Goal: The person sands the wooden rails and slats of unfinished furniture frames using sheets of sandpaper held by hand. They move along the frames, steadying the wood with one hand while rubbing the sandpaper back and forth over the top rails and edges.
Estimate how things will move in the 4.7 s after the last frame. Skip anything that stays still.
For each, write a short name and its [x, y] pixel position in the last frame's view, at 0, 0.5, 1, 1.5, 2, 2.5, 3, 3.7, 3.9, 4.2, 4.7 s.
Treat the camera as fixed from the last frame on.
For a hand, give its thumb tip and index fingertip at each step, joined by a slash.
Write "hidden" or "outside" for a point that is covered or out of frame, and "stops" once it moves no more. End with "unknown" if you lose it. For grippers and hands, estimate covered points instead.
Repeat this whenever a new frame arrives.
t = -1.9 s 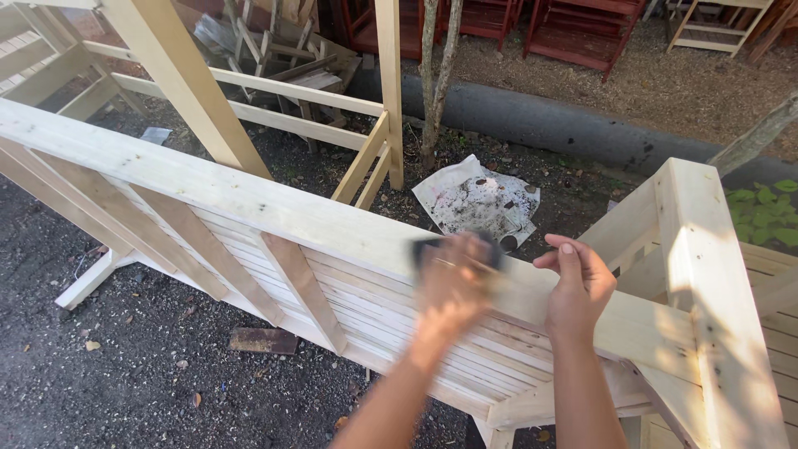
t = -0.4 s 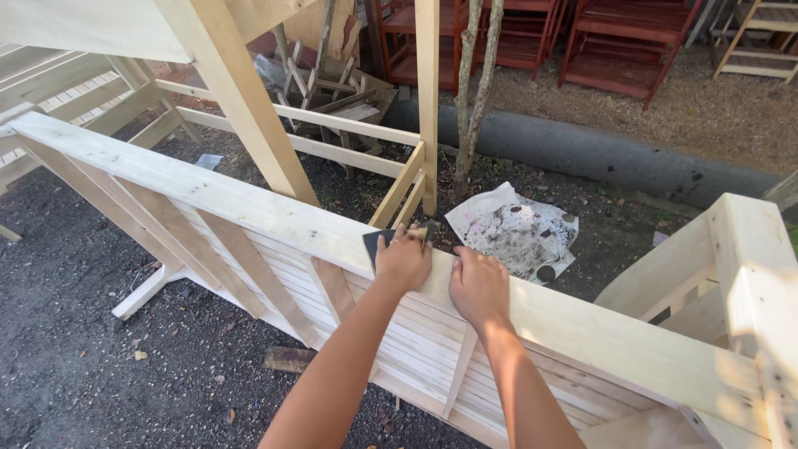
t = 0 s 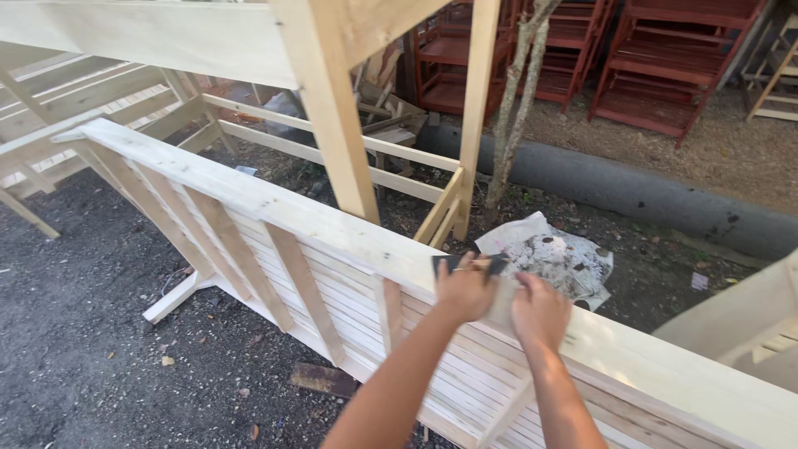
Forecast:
black sandpaper sheet: [466, 267] [462, 267] [458, 271] [450, 276] [451, 273] [455, 297] [481, 304] [489, 296] [485, 305] [492, 294] [502, 294]
left hand: [500, 272]/[491, 250] [488, 279]/[489, 256] [482, 290]/[485, 271] [475, 294]/[476, 273] [475, 292]/[474, 276] [477, 321]/[481, 290] [503, 324]/[507, 298] [519, 314]/[520, 288] [513, 324]/[514, 291] [514, 318]/[517, 288] [527, 319]/[528, 294]
right hand: [527, 288]/[521, 276] [514, 289]/[516, 278] [515, 291]/[522, 278] [513, 286]/[512, 270] [519, 287]/[512, 267] [535, 292]/[525, 269] [558, 285]/[556, 269] [575, 283]/[578, 268] [575, 284]/[576, 272] [556, 288]/[559, 275] [555, 297]/[555, 287]

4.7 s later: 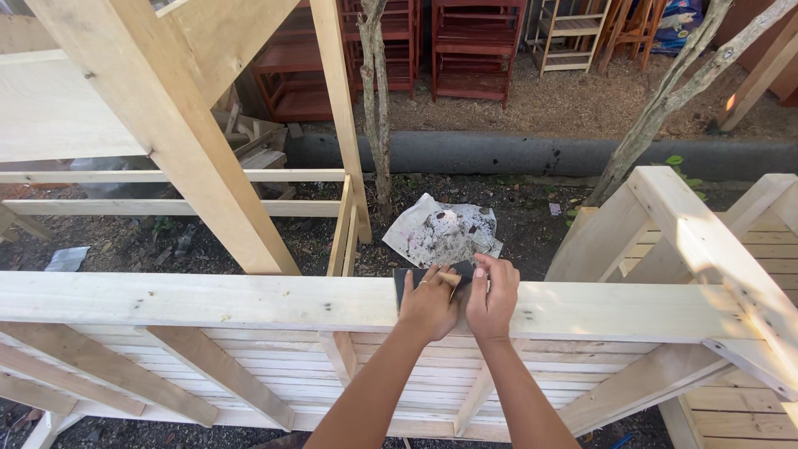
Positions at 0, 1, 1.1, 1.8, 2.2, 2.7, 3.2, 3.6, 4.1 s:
black sandpaper sheet: [431, 282] [383, 315] [390, 307] [526, 337] [405, 324] [393, 317] [396, 317] [369, 321] [373, 329]
left hand: [462, 296]/[452, 272] [360, 298]/[381, 289] [349, 294]/[374, 289] [410, 319]/[415, 300] [369, 303]/[373, 283] [340, 297]/[350, 289] [338, 309]/[341, 286] [325, 307]/[332, 279] [320, 305]/[332, 290]
right hand: [480, 268]/[476, 259] [402, 354]/[407, 308] [407, 346]/[422, 309] [503, 356]/[510, 310] [396, 371]/[388, 325] [379, 356]/[375, 312] [374, 352]/[376, 307] [352, 354]/[356, 313] [350, 352]/[361, 317]

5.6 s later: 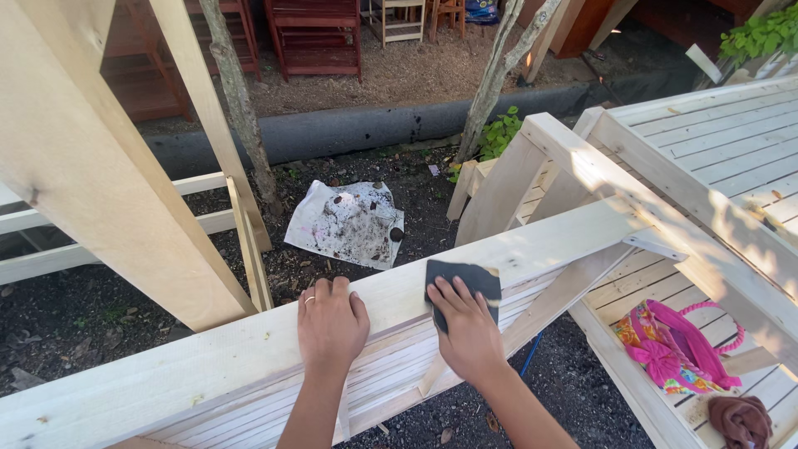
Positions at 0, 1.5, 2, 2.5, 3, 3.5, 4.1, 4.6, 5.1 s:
black sandpaper sheet: [464, 292] [462, 281] [458, 274] [438, 279] [412, 311] [390, 315] [471, 277] [470, 276] [459, 279]
left hand: [354, 295]/[344, 289] [353, 300]/[341, 289] [353, 297]/[341, 286] [349, 294]/[341, 286] [342, 287]/[342, 283] [338, 287]/[340, 282] [339, 285]/[340, 281] [341, 284]/[340, 281] [345, 282]/[340, 283]
right hand: [439, 315]/[427, 276] [440, 304]/[428, 266] [433, 305]/[424, 270] [425, 302]/[420, 261] [412, 345]/[392, 303] [399, 360]/[371, 322] [460, 307]/[441, 273] [458, 306]/[440, 272] [456, 306]/[432, 274]

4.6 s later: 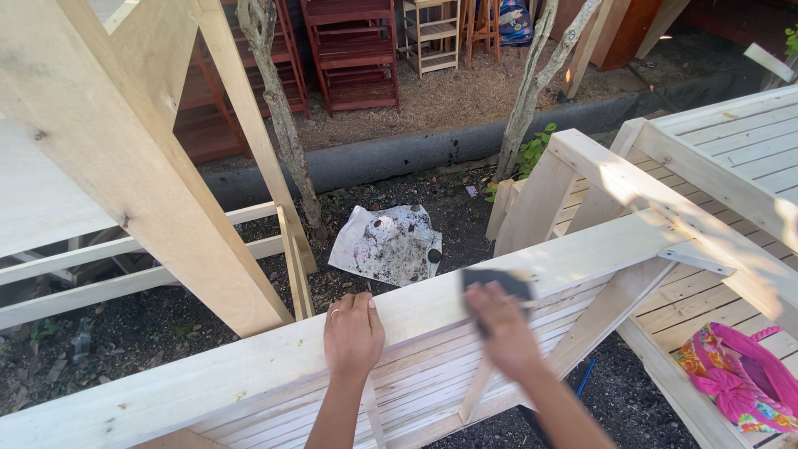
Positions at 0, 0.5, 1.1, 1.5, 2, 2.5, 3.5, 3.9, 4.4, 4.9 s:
black sandpaper sheet: [497, 296] [487, 299] [558, 278] [432, 303] [401, 315] [382, 321] [436, 295] [556, 266] [543, 261] [537, 261]
left hand: [369, 302]/[369, 299] [373, 300]/[369, 302] [316, 320]/[304, 305] [318, 321]/[307, 306] [315, 324]/[307, 309] [313, 326]/[302, 297] [314, 327]/[311, 305] stops
right hand: [486, 326]/[467, 291] [486, 326]/[459, 293] [521, 290]/[520, 265] [430, 330]/[405, 303] [409, 354]/[382, 320] [367, 361]/[356, 322] [424, 316]/[412, 279] [510, 277]/[511, 248] [499, 271]/[499, 246] [501, 277]/[494, 247]

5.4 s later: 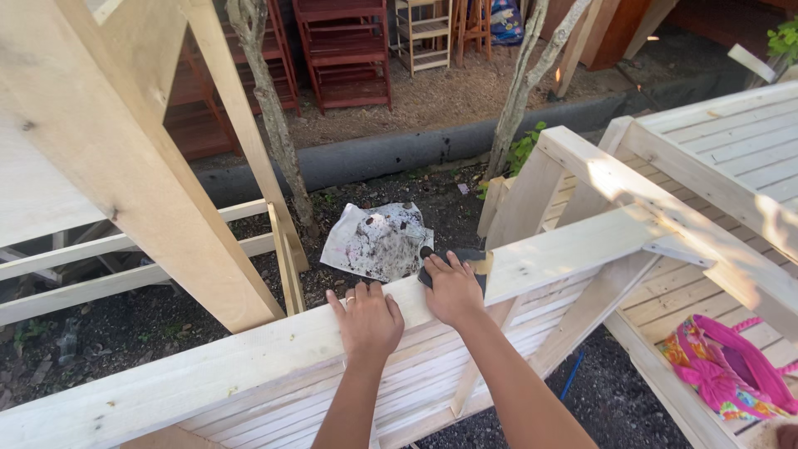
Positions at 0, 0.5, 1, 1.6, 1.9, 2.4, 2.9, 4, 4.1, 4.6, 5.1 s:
black sandpaper sheet: [456, 271] [451, 276] [446, 285] [364, 325] [642, 243] [613, 233] [395, 263] [107, 382] outside [214, 315] [95, 434]
left hand: [388, 298]/[376, 292] [388, 300]/[375, 293] [387, 300]/[374, 292] [349, 277]/[353, 269] [406, 275]/[393, 258] [549, 305]/[550, 286] [325, 384]/[325, 365] outside outside outside outside
right hand: [437, 290]/[433, 264] [437, 304]/[426, 271] [441, 315]/[419, 272] [361, 373]/[339, 347] [586, 238]/[588, 217] [574, 238]/[580, 214] [364, 296]/[363, 258] [54, 434]/[57, 399] outside [196, 358]/[198, 314] [131, 388]/[169, 383]

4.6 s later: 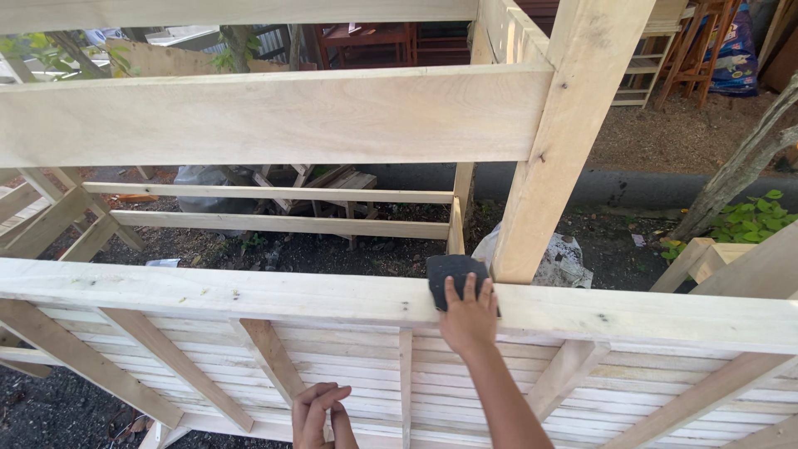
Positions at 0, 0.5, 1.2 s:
black sandpaper sheet: [460, 283] [388, 336] [329, 253]
left hand: [334, 404]/[345, 391] [348, 323]/[305, 296] [326, 276]/[324, 243]
right hand: [441, 311]/[446, 278] [406, 314]/[415, 322] [403, 286]/[404, 279]

